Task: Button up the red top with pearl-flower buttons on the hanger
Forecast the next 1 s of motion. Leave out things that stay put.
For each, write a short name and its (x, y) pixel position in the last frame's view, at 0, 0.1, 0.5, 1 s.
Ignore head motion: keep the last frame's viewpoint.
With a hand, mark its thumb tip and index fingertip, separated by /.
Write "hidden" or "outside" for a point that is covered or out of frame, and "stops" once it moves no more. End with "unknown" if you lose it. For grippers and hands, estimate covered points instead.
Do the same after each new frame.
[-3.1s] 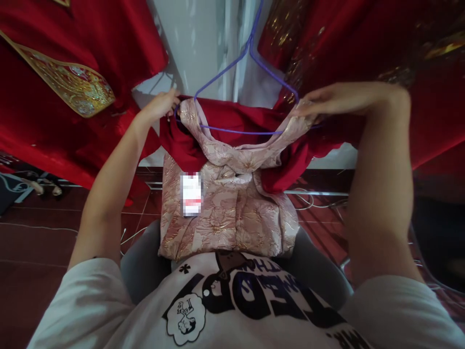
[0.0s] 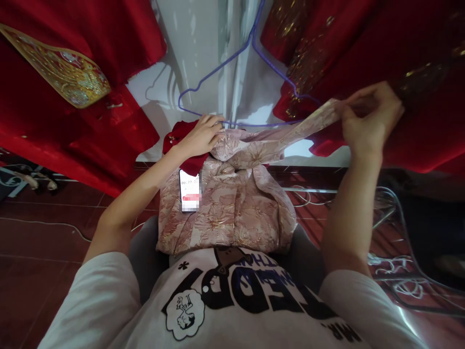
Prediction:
left hand: (221, 136)/(227, 132) (221, 135)/(227, 132) (223, 136)/(230, 134) (208, 112)/(201, 115)
right hand: (337, 112)/(346, 103) (339, 109)/(338, 100) (331, 100)/(325, 93) (298, 81)/(296, 88)

